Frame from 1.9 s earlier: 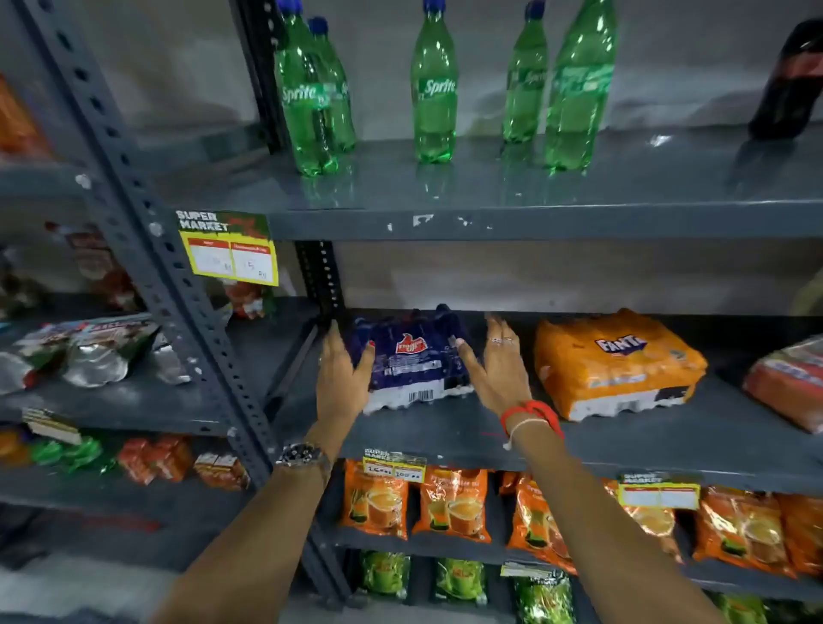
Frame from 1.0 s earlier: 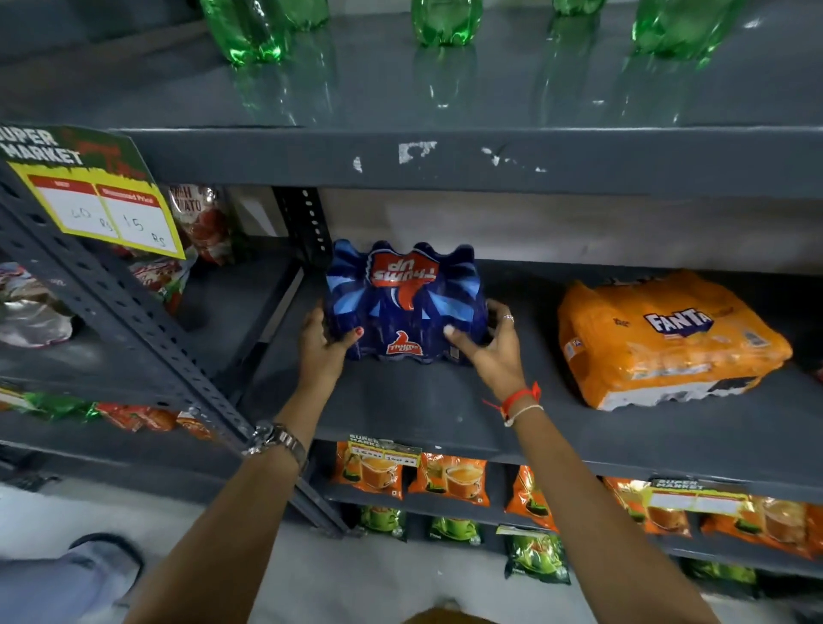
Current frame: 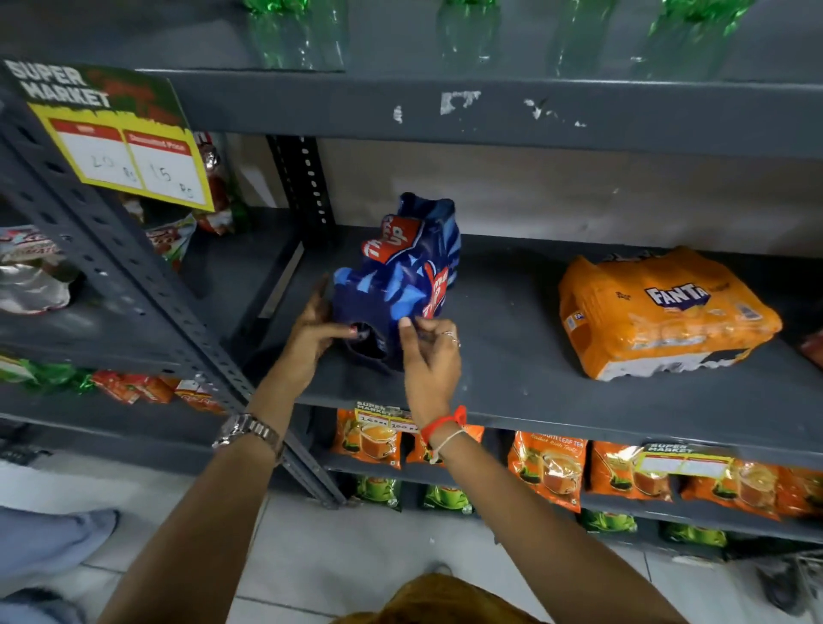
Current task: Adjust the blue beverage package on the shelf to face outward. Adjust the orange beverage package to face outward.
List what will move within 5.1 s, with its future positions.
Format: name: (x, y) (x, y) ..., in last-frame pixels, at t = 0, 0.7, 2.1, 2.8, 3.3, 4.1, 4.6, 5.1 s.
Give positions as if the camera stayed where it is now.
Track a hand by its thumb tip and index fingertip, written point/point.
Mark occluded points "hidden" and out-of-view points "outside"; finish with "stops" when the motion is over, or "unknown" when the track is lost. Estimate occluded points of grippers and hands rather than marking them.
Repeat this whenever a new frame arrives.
blue Thums Up bottle pack: (396, 280) (389, 284) (365, 325) stops
orange Fanta bottle pack: (666, 311) (666, 311) (666, 311) (655, 313) (674, 317) (682, 314) (640, 303) (630, 301)
left hand: (356, 334)/(344, 285) (331, 295)/(323, 293) (513, 310)/(516, 297) (646, 299)/(604, 305) (642, 355)/(592, 311) (763, 396)/(650, 306) (562, 330)/(541, 309) (629, 328)/(592, 320)
right hand: (405, 321)/(409, 327) (460, 256)/(467, 260) (690, 328)/(683, 314) (711, 288)/(724, 289) (735, 372)/(756, 336) (785, 333)/(774, 318) (674, 356)/(660, 343) (727, 244)/(692, 257)

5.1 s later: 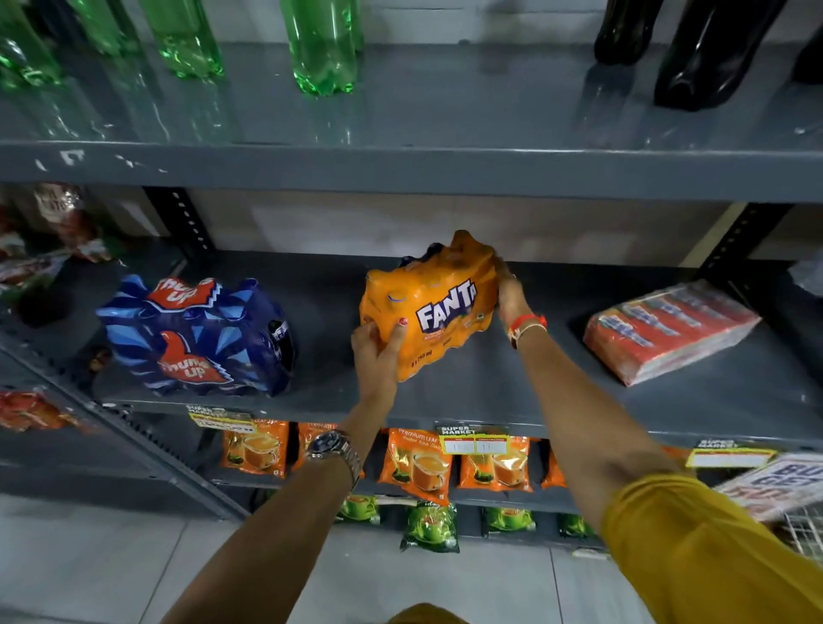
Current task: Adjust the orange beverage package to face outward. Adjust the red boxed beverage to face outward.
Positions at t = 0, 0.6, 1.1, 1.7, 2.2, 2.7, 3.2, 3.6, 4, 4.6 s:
orange Fanta bottle pack: (431, 305) (454, 328) (471, 345) (454, 344) stops
red juice carton multipack: (670, 331) (670, 331) (670, 331) (670, 331) (667, 333) (691, 329) (715, 338) (722, 335) (739, 345) (714, 338)
left hand: (401, 326)/(384, 322) (396, 315)/(390, 315) (411, 334)/(404, 330) (601, 315)/(595, 294) (650, 330)/(622, 337) (654, 342)/(627, 318) (670, 358)/(645, 343) (736, 364)/(674, 330) (673, 344)/(666, 322) (671, 355)/(647, 352)
right hand: (493, 254)/(489, 267) (533, 309)/(528, 324) (556, 333)/(548, 344) (724, 347)/(722, 339) (730, 306)/(727, 314) (768, 346)/(758, 329) (805, 308)/(792, 300) (793, 333)/(806, 341) (757, 376)/(748, 396) (753, 297)/(739, 301)

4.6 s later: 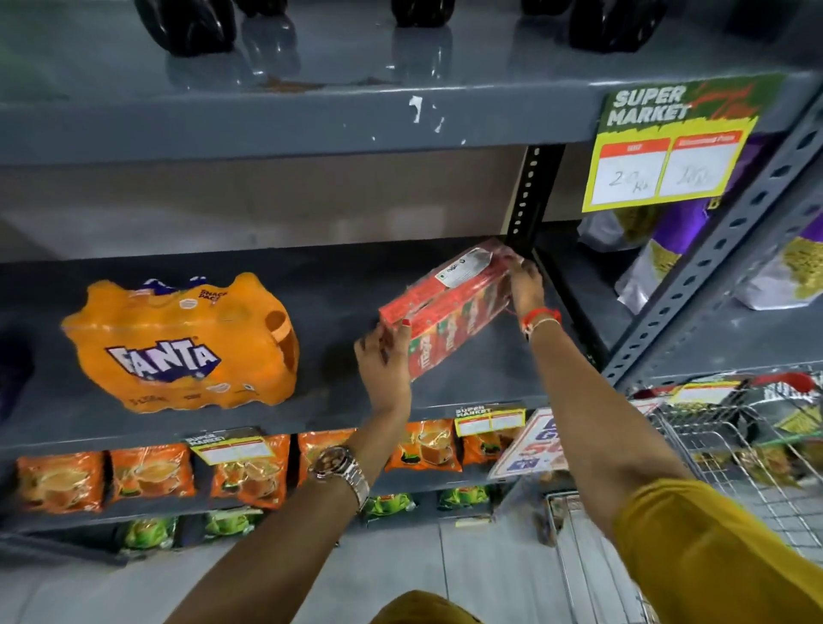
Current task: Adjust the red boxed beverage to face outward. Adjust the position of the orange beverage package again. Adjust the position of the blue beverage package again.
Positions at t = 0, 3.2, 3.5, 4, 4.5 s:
blue Thums Up bottle pack: (10, 373) (10, 373) (10, 373) (10, 373) (30, 344)
orange Fanta bottle pack: (183, 345) (203, 346) stops
red juice carton multipack: (450, 306) (559, 328) stops
left hand: (405, 329)/(397, 328) (90, 346)/(128, 330) (56, 384)/(78, 364) outside outside
right hand: (504, 260)/(504, 265) (279, 347)/(280, 344) (219, 400)/(237, 385) outside outside

